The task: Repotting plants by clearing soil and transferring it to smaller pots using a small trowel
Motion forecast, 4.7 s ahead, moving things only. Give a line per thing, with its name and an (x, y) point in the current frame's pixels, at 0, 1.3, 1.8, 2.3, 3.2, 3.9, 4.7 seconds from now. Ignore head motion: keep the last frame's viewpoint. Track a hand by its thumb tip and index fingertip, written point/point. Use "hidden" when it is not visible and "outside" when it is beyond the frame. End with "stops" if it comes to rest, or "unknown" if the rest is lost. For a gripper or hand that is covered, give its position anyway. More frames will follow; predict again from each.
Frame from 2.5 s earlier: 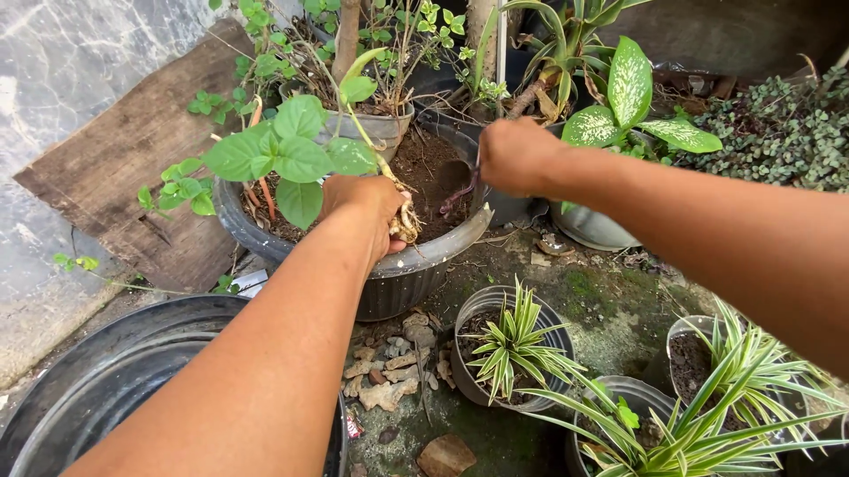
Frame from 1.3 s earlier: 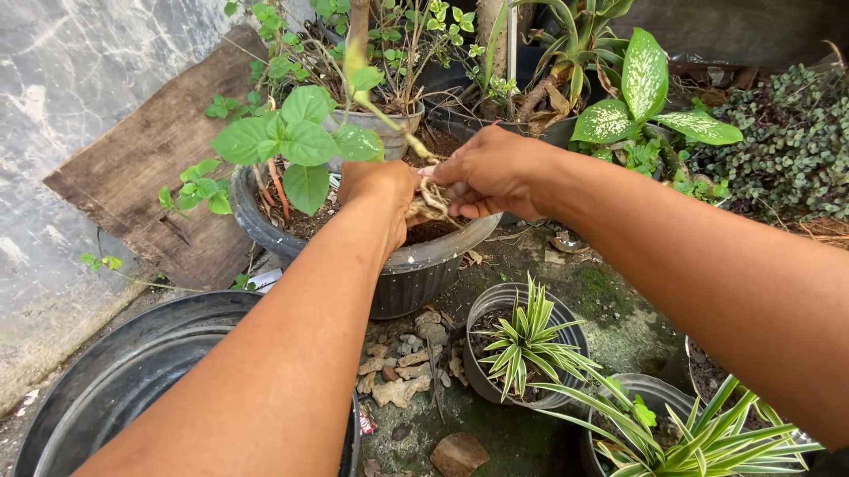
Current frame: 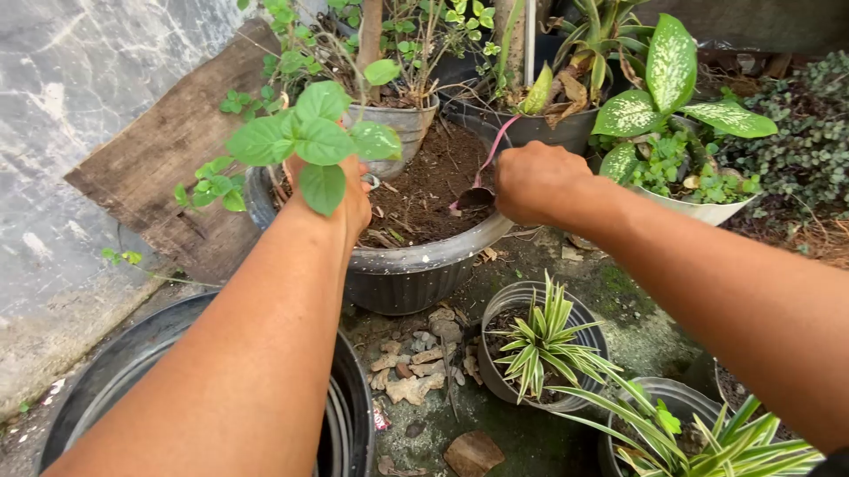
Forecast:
green leafy seedling with roots: (318, 136) (316, 123) (345, 243) (305, 251) hidden (245, 256) (295, 157)
metal spoon used as a trowel: (478, 200) (473, 189) (523, 202) (523, 202) hidden (444, 183) hidden
yellowish leaf with pink stem: (504, 130) (504, 130) (482, 168) (538, 36) (568, 105) stops
stack of black plastic pots: (206, 397) (206, 397) (206, 397) (206, 397) (206, 397) (206, 397) (224, 465)
small dark plastic pot: hidden hidden hidden (285, 461) (285, 461) (285, 461) outside
left hand: (355, 127)/(358, 145) (348, 47)/(355, 39) (383, 153)/(376, 154) (366, 143)/(364, 147) (318, 179)/(303, 178) (310, 180)/(299, 182) (174, 348)/(209, 309)
right hand: (517, 189)/(522, 187) (514, 183)/(514, 189) (475, 146)/(470, 133) (640, 0)/(589, 25) (490, 205)/(510, 213) (471, 164)/(476, 180) (399, 214)/(392, 195)

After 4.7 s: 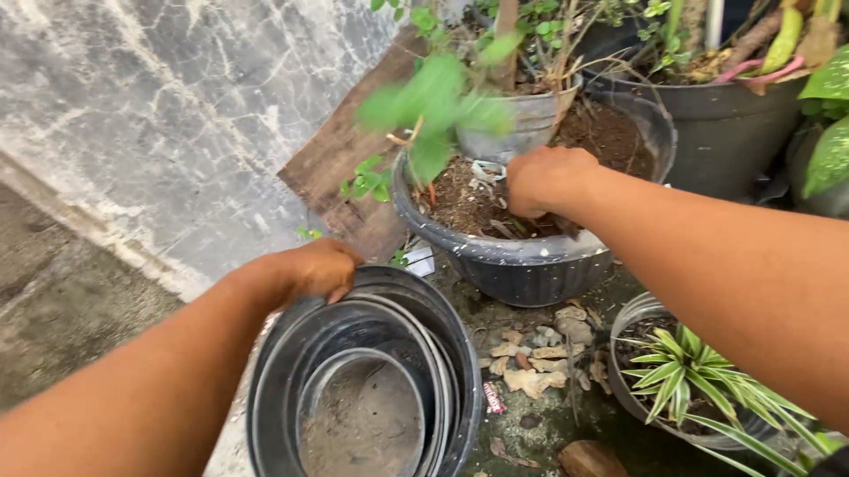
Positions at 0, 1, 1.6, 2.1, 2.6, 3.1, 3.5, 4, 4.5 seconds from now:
metal spoon used as a trowel: hidden (562, 228) (562, 228) (562, 228) (562, 228) (371, 226) (451, 209) (537, 191) (503, 172)
stack of black plastic pots: (365, 378) (116, 462) outside (104, 432) (81, 413) stops
small dark plastic pot: (363, 417) (100, 463) (45, 431) (114, 387) (25, 400) (76, 386) (368, 326) (401, 343) (374, 321)
left hand: (339, 292)/(365, 267) (152, 435)/(170, 453) (134, 332)/(128, 333) (156, 358)/(119, 358) (61, 307)/(44, 322) (245, 241)/(245, 239) (389, 265)/(392, 254) (399, 276)/(401, 272) (384, 242)/(380, 239)
right hand: (530, 198)/(526, 180) (238, 365)/(231, 331) (216, 384)/(215, 342) (256, 361)/(255, 317) (211, 340)/(219, 303) (370, 189)/(372, 202) (586, 208)/(608, 206) (570, 171)/(556, 179) (537, 164)/(536, 181)

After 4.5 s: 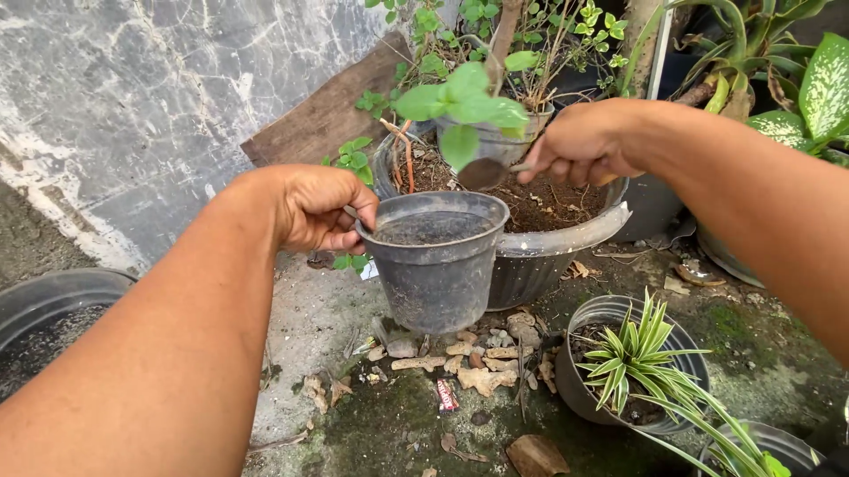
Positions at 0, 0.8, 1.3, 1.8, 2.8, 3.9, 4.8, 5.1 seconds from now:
metal spoon used as a trowel: (494, 172) (526, 184) (484, 213) (487, 194) (524, 225) (560, 194) (480, 204) (488, 176)
small dark plastic pot: (434, 258) (428, 303) (433, 291) (438, 288) (456, 299) (437, 285) stops
left hand: (377, 224)/(373, 220) (381, 266)/(379, 265) (388, 267)/(373, 262) (406, 252)/(395, 263) (423, 264)/(422, 259) (404, 255)/(399, 261) (400, 252)/(395, 255) (404, 247)/(379, 248)
right hand: (529, 166)/(526, 182) (557, 163)/(552, 165) (513, 218)/(500, 219) (531, 182)/(529, 187) (556, 218)/(555, 230) (582, 181)/(576, 186) (530, 202)/(514, 203) (533, 173)/(519, 171)

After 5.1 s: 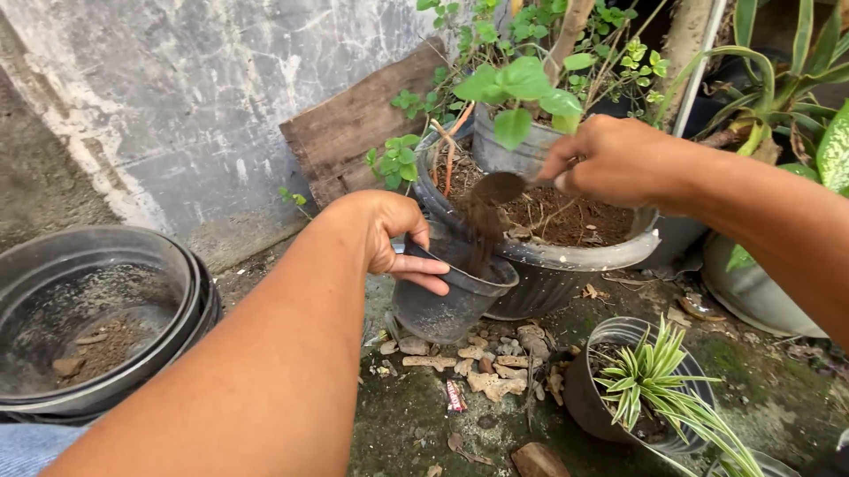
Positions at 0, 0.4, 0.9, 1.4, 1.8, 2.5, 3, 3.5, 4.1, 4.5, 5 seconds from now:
metal spoon used as a trowel: (511, 186) (524, 215) (498, 189) (484, 186) (477, 183) (518, 181) (521, 195) (510, 181) (497, 162) (495, 171) (624, 199)
small dark plastic pot: (451, 285) (446, 286) (456, 281) (449, 284) (445, 288) (476, 285) (475, 282) (455, 284) (459, 271) (455, 270) (458, 283)
left hand: (425, 245)/(396, 245) (417, 251)/(399, 242) (421, 253)/(402, 251) (413, 255)/(402, 245) (410, 260)/(399, 254) (449, 249)/(437, 243) (447, 250)/(445, 240) (425, 251)/(427, 240) (427, 233)/(433, 232) (427, 234)/(427, 228) (433, 241)/(430, 231)
right hand: (559, 185)/(543, 183) (550, 223)/(538, 223) (530, 190)/(515, 188) (515, 181)/(504, 182) (502, 178)/(494, 185) (547, 187)/(532, 185) (548, 191)/(546, 194) (570, 188)/(567, 198) (505, 166)/(504, 168) (530, 199)/(509, 194) (631, 182)/(624, 188)

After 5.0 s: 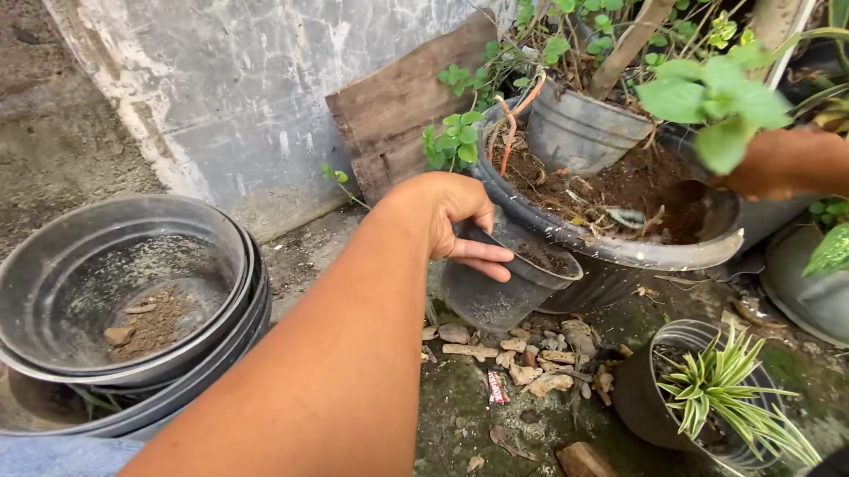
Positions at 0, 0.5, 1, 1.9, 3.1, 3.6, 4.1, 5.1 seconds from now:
metal spoon used as a trowel: (690, 196) (625, 218) (613, 220) (596, 217) (612, 148) (676, 253) (655, 210) hidden
small dark plastic pot: (511, 276) (510, 283) (509, 285) (515, 282) (511, 280) (510, 279) (511, 277) (483, 271)
left hand: (489, 229)/(481, 218) (497, 233)/(480, 223) (496, 238)/(485, 232) (492, 237)/(479, 234) (494, 229)/(475, 224) (488, 232)/(474, 230) (494, 235)/(480, 226) (454, 232)/(448, 225)
right hand: (701, 177)/(690, 184) (659, 237)/(665, 225) (637, 222)/(657, 230) (619, 224)/(641, 225) (693, 169)/(652, 152) (727, 229)/(691, 208) (660, 216)/(646, 201) (555, 405)/(572, 428)

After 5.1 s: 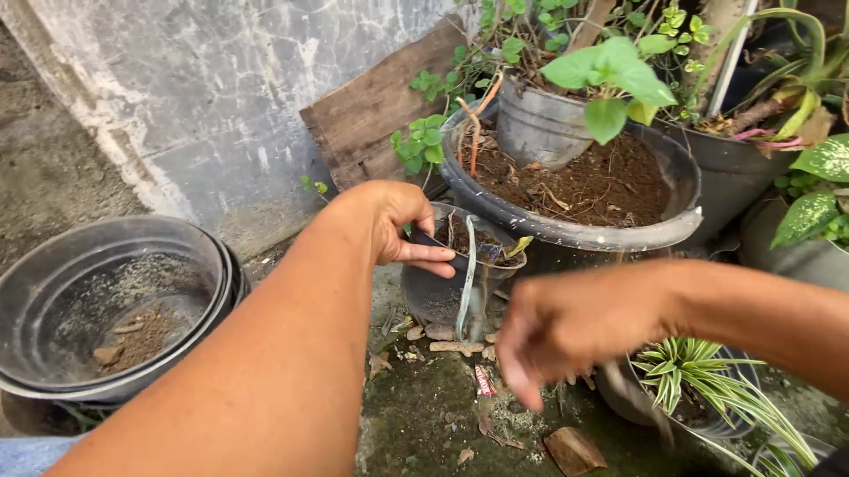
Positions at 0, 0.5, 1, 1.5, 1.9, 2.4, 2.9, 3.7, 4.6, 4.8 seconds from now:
metal spoon used as a trowel: hidden hidden hidden hidden hidden hidden hidden hidden (476, 387) (513, 293)
small dark plastic pot: (462, 269) (448, 262) (438, 251) (437, 236) (409, 187) (427, 179) (403, 174) (452, 197) (437, 205) (424, 194)
pale plastic strip: (470, 276) (470, 276) (470, 276) (470, 276) (470, 276) (470, 276) (420, 228) hidden hidden hidden
blue plastic wrapper: (491, 252) (485, 260) (464, 244) (475, 211) (477, 303) (481, 461) (481, 461) (481, 461) (481, 461) hidden
left hand: (431, 233)/(428, 227) (421, 232)/(417, 218) (409, 229)/(435, 204) (387, 228)/(406, 174) (363, 196)/(363, 135) (379, 190)/(398, 120) (370, 184)/(366, 121) (406, 198)/(402, 143) (391, 196)/(395, 174) (378, 185)/(383, 175)
right hand: (519, 385)/(536, 406) (506, 267)/(488, 250) (463, 264)/(499, 258) (491, 218)/(514, 212) (469, 238)/(484, 240) (467, 207)/(474, 193) (409, 221)/(423, 219) (515, 391)/(517, 393) (474, 375)/(484, 375) (513, 229)/(507, 249)

